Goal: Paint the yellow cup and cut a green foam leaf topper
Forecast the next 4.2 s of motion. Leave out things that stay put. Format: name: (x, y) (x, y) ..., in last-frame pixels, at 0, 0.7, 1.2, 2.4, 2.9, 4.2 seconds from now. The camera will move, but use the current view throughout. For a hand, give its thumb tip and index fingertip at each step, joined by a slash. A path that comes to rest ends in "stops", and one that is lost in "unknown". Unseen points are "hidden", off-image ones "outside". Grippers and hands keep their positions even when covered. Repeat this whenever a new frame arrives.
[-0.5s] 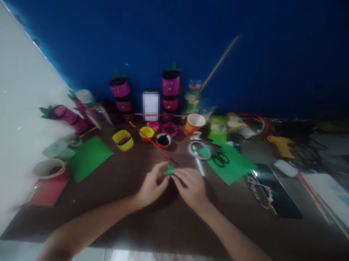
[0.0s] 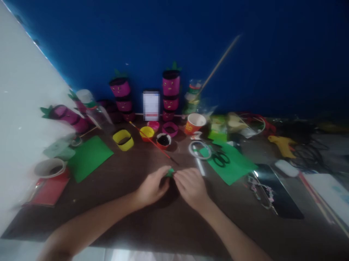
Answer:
left hand: (167, 180)/(171, 168) (168, 182)/(171, 169) (168, 182)/(171, 169) (165, 174)/(170, 168) (167, 178)/(174, 171) (172, 137)/(164, 114)
right hand: (176, 177)/(173, 177) (179, 177)/(174, 178) (179, 177)/(174, 179) (192, 163)/(188, 163) (180, 174)/(177, 175) (181, 171)/(177, 172)

